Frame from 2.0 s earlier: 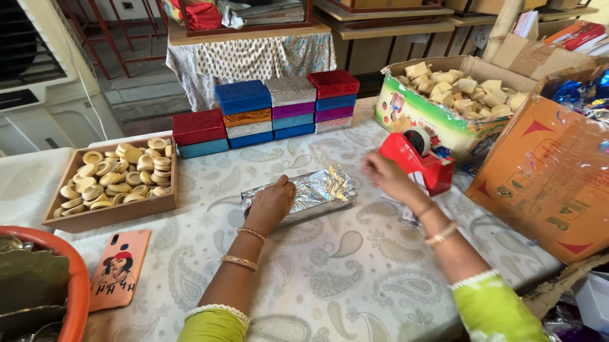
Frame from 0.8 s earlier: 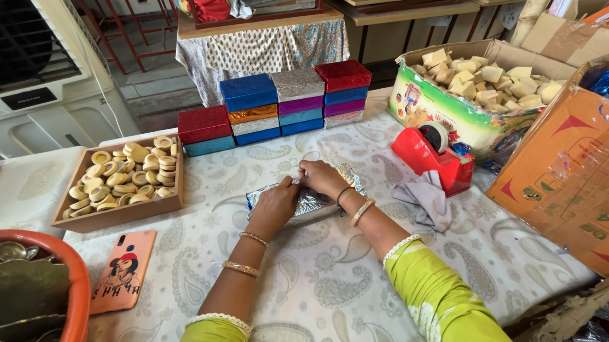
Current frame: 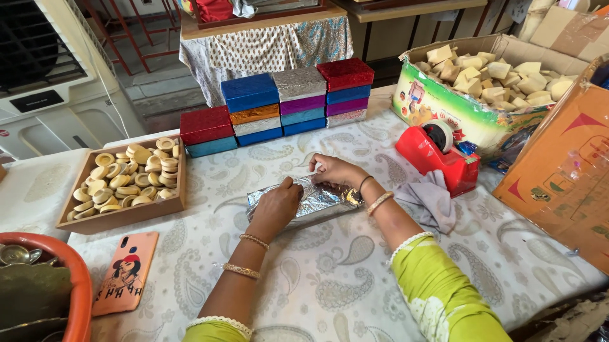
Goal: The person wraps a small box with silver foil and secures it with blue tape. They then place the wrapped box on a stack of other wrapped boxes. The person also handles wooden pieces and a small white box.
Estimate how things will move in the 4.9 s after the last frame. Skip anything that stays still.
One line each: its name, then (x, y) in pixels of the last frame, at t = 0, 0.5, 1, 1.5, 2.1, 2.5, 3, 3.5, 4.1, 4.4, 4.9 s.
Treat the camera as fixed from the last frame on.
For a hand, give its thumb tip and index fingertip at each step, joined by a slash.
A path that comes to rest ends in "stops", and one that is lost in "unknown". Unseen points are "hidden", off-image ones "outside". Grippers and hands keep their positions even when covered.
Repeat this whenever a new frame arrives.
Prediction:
small box wrapped in silver foil: (306, 199) (306, 201) (297, 203) (293, 187) (292, 178) (296, 181) (299, 188) stops
left hand: (298, 195)/(299, 193) (295, 191)/(297, 186) (288, 201)/(272, 200) (285, 198)/(271, 189) (296, 203)/(269, 170) (299, 204)/(275, 170) (289, 173)/(280, 167) stops
right hand: (310, 182)/(312, 172) (306, 159)/(312, 165) (333, 200)/(331, 182) (316, 156)/(323, 157) (303, 161)/(303, 143) (299, 165)/(298, 148) (298, 174)/(299, 160) (306, 176)/(306, 162) (314, 161)/(318, 133) (319, 140)/(322, 126) (310, 163)/(315, 140)

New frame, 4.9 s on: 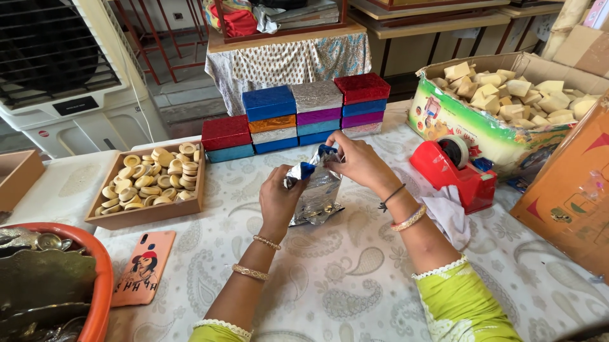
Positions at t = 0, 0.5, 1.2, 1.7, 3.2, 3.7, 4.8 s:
left hand: (307, 177)/(296, 173) (306, 175)/(294, 175) (306, 176)/(294, 173) (295, 164)/(289, 165) (302, 181)/(301, 176) (302, 182)/(304, 174) (303, 187)/(311, 172)
right hand: (325, 167)/(331, 146) (323, 165)/(331, 146) (320, 185)/(320, 176) (316, 186)/(310, 172) (320, 190)/(317, 173) (320, 188)/(318, 171) (322, 156)/(322, 128)

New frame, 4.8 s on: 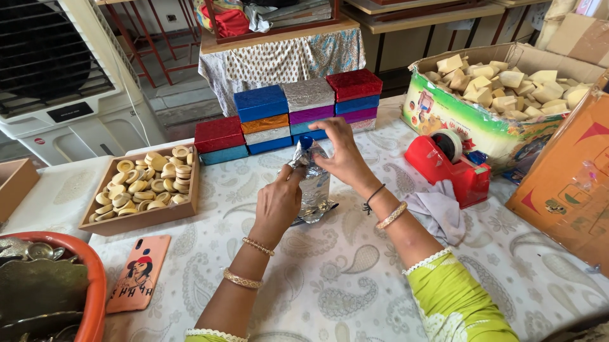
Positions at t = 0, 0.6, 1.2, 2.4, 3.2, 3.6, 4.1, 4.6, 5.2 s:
right hand: (314, 155)/(312, 128) (307, 140)/(309, 130) (322, 163)/(320, 138) (314, 166)/(312, 139) (320, 167)/(317, 140) (317, 171)/(315, 147) (314, 166)/(313, 140) (306, 158)/(316, 144) (315, 163)/(316, 158)

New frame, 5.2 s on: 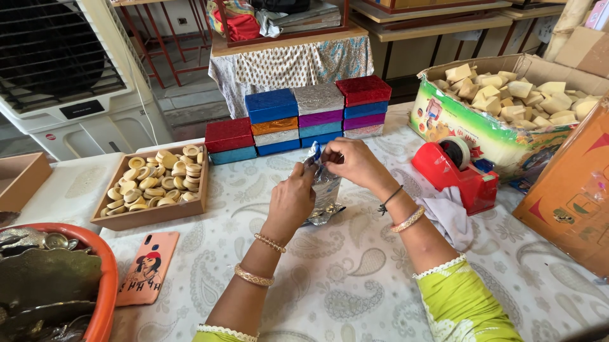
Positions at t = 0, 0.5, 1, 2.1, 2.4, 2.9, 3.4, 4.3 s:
left hand: (309, 189)/(314, 168) (304, 187)/(306, 168) (304, 187)/(308, 171) (307, 192)/(316, 169) (305, 192)/(308, 174) (309, 194)/(311, 181) (309, 194)/(308, 188) (308, 195)/(311, 181)
right hand: (326, 164)/(327, 159) (319, 170)/(315, 165) (324, 164)/(329, 153) (326, 169)/(319, 152) (324, 159)/(320, 146) (318, 143)/(314, 138) (312, 171)/(307, 160) (312, 150)/(309, 148)

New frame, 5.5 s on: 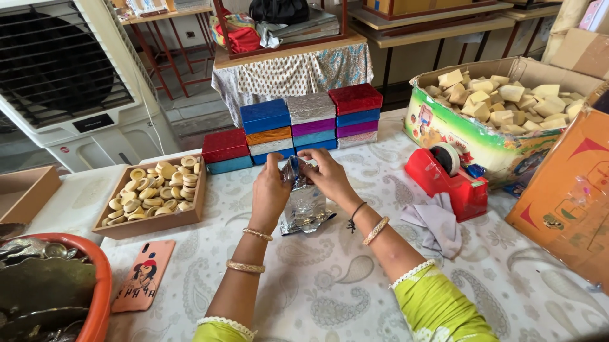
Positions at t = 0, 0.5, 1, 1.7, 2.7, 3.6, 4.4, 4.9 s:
left hand: (288, 176)/(280, 157) (282, 169)/(280, 160) (284, 169)/(278, 164) (283, 174)/(280, 164) (295, 172)/(285, 166) (282, 173)/(286, 169) (289, 183)/(291, 177) (290, 190)/(290, 187)
right hand: (300, 166)/(300, 153) (298, 166)/(295, 157) (294, 167)/(296, 160) (298, 167)/(297, 159) (297, 171)/(299, 159) (297, 173)/(299, 164) (304, 179)/(304, 177) (311, 191)/(309, 183)

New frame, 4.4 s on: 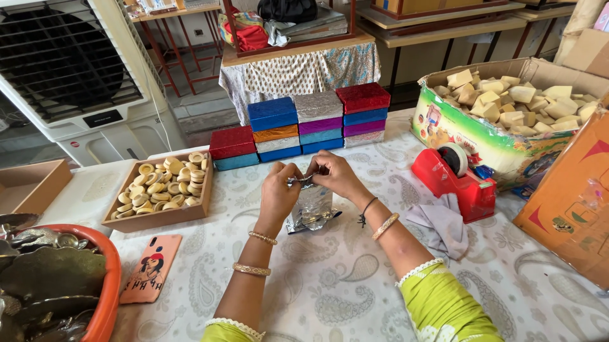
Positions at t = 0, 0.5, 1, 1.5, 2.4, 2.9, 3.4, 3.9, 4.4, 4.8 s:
left hand: (296, 182)/(298, 176) (297, 189)/(298, 186) (296, 189)/(302, 175) (299, 192)/(304, 178) stops
right hand: (312, 178)/(311, 176) (318, 190)/(316, 182) (315, 187)/(315, 182) (316, 182)/(317, 177) (435, 145)/(447, 144) (483, 168)/(488, 172) (487, 168)/(489, 172) (490, 169)/(493, 168) (489, 171)/(500, 159) (494, 187)/(501, 179)

